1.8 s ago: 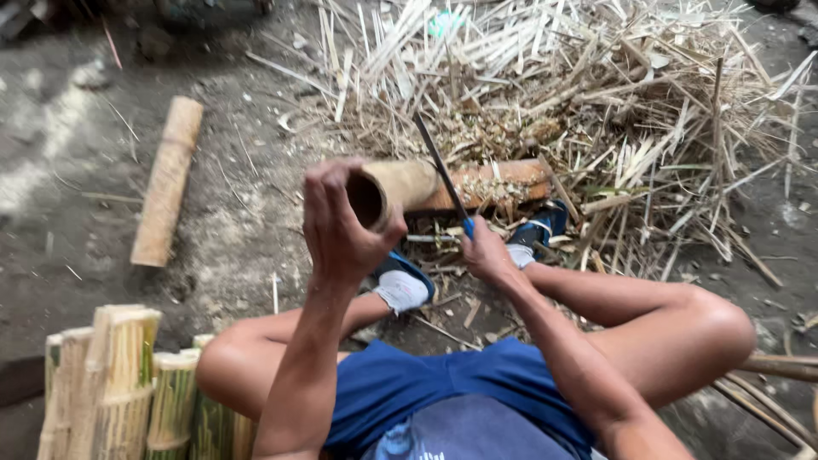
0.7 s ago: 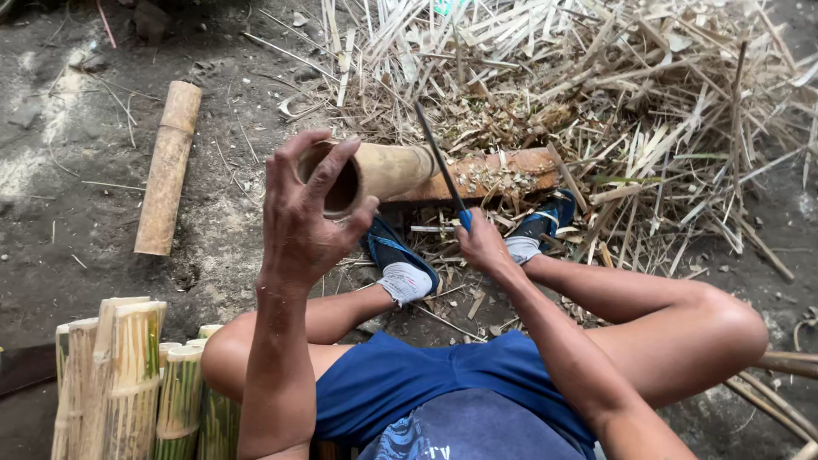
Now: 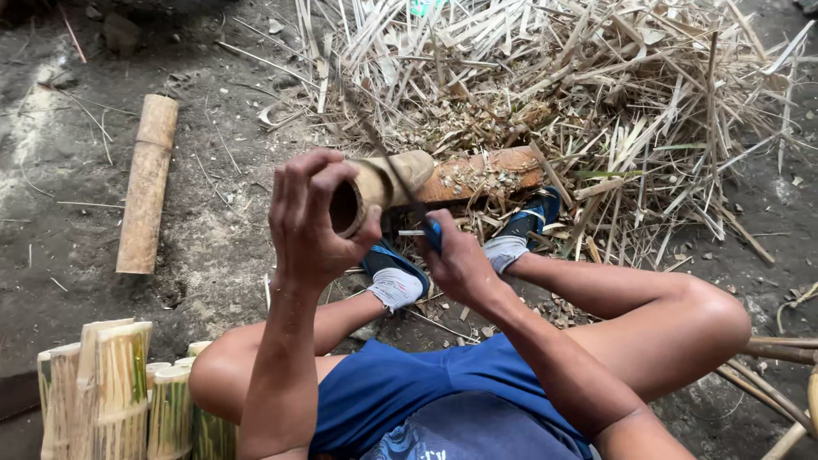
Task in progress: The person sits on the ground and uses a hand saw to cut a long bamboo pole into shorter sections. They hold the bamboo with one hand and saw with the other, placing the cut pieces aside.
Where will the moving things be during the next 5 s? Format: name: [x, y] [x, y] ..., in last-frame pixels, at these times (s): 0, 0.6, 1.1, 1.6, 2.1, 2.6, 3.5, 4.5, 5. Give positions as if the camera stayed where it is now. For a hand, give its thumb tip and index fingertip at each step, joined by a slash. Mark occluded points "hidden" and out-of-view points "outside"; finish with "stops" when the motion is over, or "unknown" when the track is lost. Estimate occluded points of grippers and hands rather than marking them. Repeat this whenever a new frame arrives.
long tan bamboo tube: [386, 183] [384, 181] [292, 153] [300, 137] [293, 128] [282, 132] [293, 129] [281, 133] [285, 139]
blue-handled machete: [391, 166] [442, 169] [462, 193] [429, 168] [410, 143] [411, 141] [407, 149] [411, 117] [408, 134]
left hand: [374, 203]/[350, 171] [373, 218]/[356, 186] [306, 160]/[249, 154] [342, 146]/[279, 140] [332, 141]/[274, 128] [326, 149]/[278, 132] [345, 138]/[273, 142] [332, 144]/[264, 148] [335, 150]/[268, 149]
right hand: [433, 243]/[441, 227] [455, 224]/[464, 215] [467, 238]/[476, 236] [444, 217]/[454, 208] [432, 191]/[440, 184] [433, 189]/[441, 185] [430, 198]/[440, 192] [425, 180]/[432, 170] [426, 191]/[433, 187]

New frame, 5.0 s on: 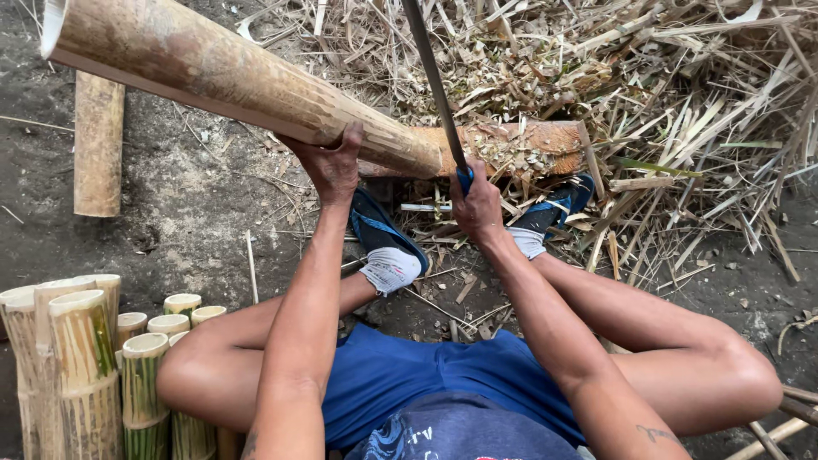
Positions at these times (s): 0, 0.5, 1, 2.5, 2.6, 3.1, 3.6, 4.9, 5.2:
blue-handled machete: [442, 102] [443, 97] [439, 141] [431, 126] [438, 137] [456, 94] [445, 82] [447, 99] [432, 113]
left hand: [356, 127]/[269, 111] [347, 133]/[262, 115] [345, 128]/[256, 109] [354, 141]/[289, 104] [349, 143]/[274, 110] [347, 133]/[272, 109] [359, 132]/[284, 108] [341, 132]/[265, 109] [341, 134]/[272, 106]
right hand: [454, 176]/[462, 172] [456, 172]/[465, 166] [453, 195]/[463, 190] [457, 182]/[467, 178] [458, 189]/[468, 184] [464, 178]/[476, 168] [460, 166]/[469, 159] [463, 177]/[474, 170] [457, 176]/[466, 170]

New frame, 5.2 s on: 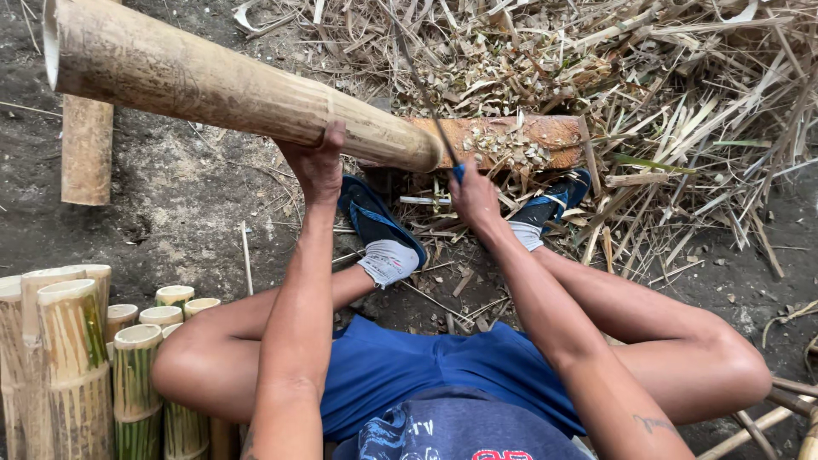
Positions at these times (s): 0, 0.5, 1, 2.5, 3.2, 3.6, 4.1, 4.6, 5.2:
blue-handled machete: [432, 112] [441, 95] [437, 97] [432, 134] [431, 119] [460, 89] [443, 97] [437, 133] [437, 106]
left hand: [341, 131]/[273, 103] [342, 133]/[294, 103] [347, 138]/[298, 99] [333, 143]/[271, 100] [335, 131]/[245, 119] [338, 134]/[266, 104] [336, 140]/[275, 101] [327, 138]/[246, 115] [335, 126]/[250, 112]
right hand: [457, 175]/[466, 170] [457, 168]/[467, 166] [457, 173]/[464, 173] [451, 188]/[461, 183] [454, 174]/[463, 173] [462, 168]/[472, 162] [460, 171]/[468, 168] [454, 194]/[465, 190] [452, 178]/[461, 174]

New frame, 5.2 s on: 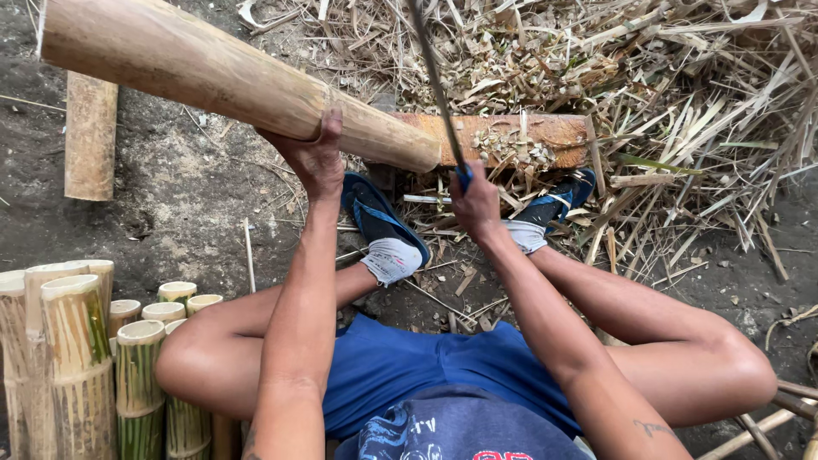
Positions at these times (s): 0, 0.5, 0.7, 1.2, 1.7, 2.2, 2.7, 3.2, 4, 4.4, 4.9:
long tan bamboo tube: [284, 102] [289, 107] [297, 110] [295, 108] [295, 103] [291, 98] [299, 99] [298, 103] [296, 112] stops
blue-handled machete: [441, 102] [457, 92] [439, 126] [432, 136] [441, 118] [450, 90] [445, 89] [448, 84] [454, 128] [468, 85] [450, 84]
left hand: [338, 121]/[253, 106] [338, 131]/[251, 115] [340, 131]/[256, 109] [345, 141]/[270, 100] [345, 129]/[259, 103] [348, 120]/[259, 103] [358, 122]/[267, 104] [354, 134]/[278, 103] [345, 139]/[261, 113] [353, 133]/[269, 113] [353, 133]/[259, 122]
right hand: [455, 175]/[464, 172] [463, 171]/[473, 164] [457, 177]/[469, 174] [461, 186]/[470, 180] [457, 190]/[467, 183] [460, 165]/[470, 162] [457, 161]/[467, 156] [459, 159]/[470, 153] [464, 187]/[475, 180] [468, 169]/[482, 154] [462, 164]/[470, 159]

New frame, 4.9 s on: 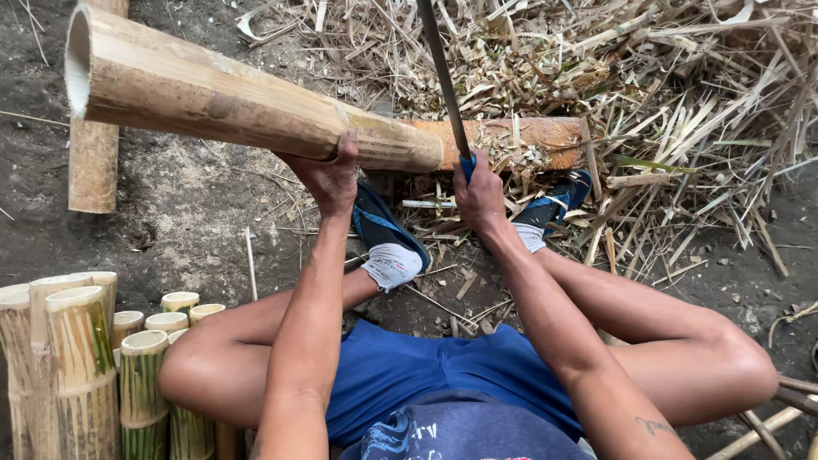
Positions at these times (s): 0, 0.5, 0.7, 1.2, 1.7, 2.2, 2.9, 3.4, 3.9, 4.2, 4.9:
long tan bamboo tube: [300, 123] [304, 119] [305, 116] [305, 122] [307, 126] [302, 124] [285, 182] [355, 208] [371, 171] [375, 74] [320, 94]
blue-handled machete: [449, 92] [458, 86] [440, 99] [439, 111] [449, 103] [442, 118] [454, 135] [467, 151] [462, 172] [459, 175] [468, 106]
left hand: [353, 140]/[261, 130] [353, 146]/[285, 117] [355, 144]/[285, 115] [358, 151]/[277, 121] [356, 151]/[304, 125] [351, 149]/[298, 117] [294, 187]/[272, 185] [388, 206]/[369, 186] [384, 198]/[365, 132] [423, 132]/[340, 46] [383, 129]/[299, 99]
right hand: [461, 170]/[469, 165] [464, 166]/[475, 159] [460, 173]/[469, 170] [457, 176]/[464, 171] [463, 183]/[474, 175] [457, 178]/[466, 175] [465, 199]/[476, 197] [471, 211]/[483, 209] [466, 223]/[478, 221] [464, 228]/[474, 226] [476, 197]/[483, 188]

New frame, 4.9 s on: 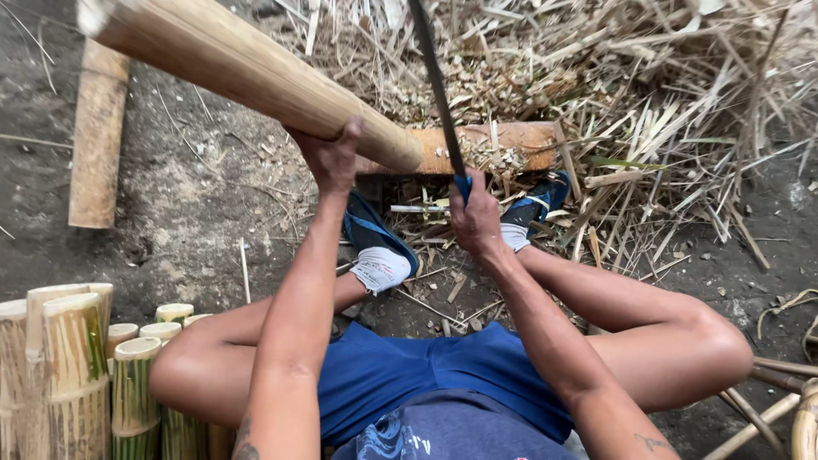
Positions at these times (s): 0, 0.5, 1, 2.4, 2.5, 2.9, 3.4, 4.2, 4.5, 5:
long tan bamboo tube: [300, 97] [303, 101] [315, 93] [318, 102] [314, 107] [309, 109] [304, 112] [308, 116] [303, 113] [301, 111]
blue-handled machete: [441, 102] [436, 86] [426, 92] [429, 95] [436, 92] [450, 133] [439, 102] [444, 123] [443, 101] [439, 146]
left hand: [360, 125]/[282, 105] [360, 130]/[297, 103] [375, 128]/[309, 96] [371, 140]/[335, 108] [370, 141]/[336, 111] [366, 145]/[312, 112] [362, 134]/[289, 116] [362, 146]/[309, 116] [359, 148]/[318, 115] [353, 139]/[279, 106]
right hand: [455, 188]/[462, 179] [445, 151]/[454, 145] [445, 162]/[452, 160] [450, 166]/[458, 164] [451, 165]/[461, 161] [461, 189]/[473, 184] [450, 175]/[462, 168] [456, 179]/[467, 173] [456, 178]/[466, 173] [452, 201]/[463, 196]

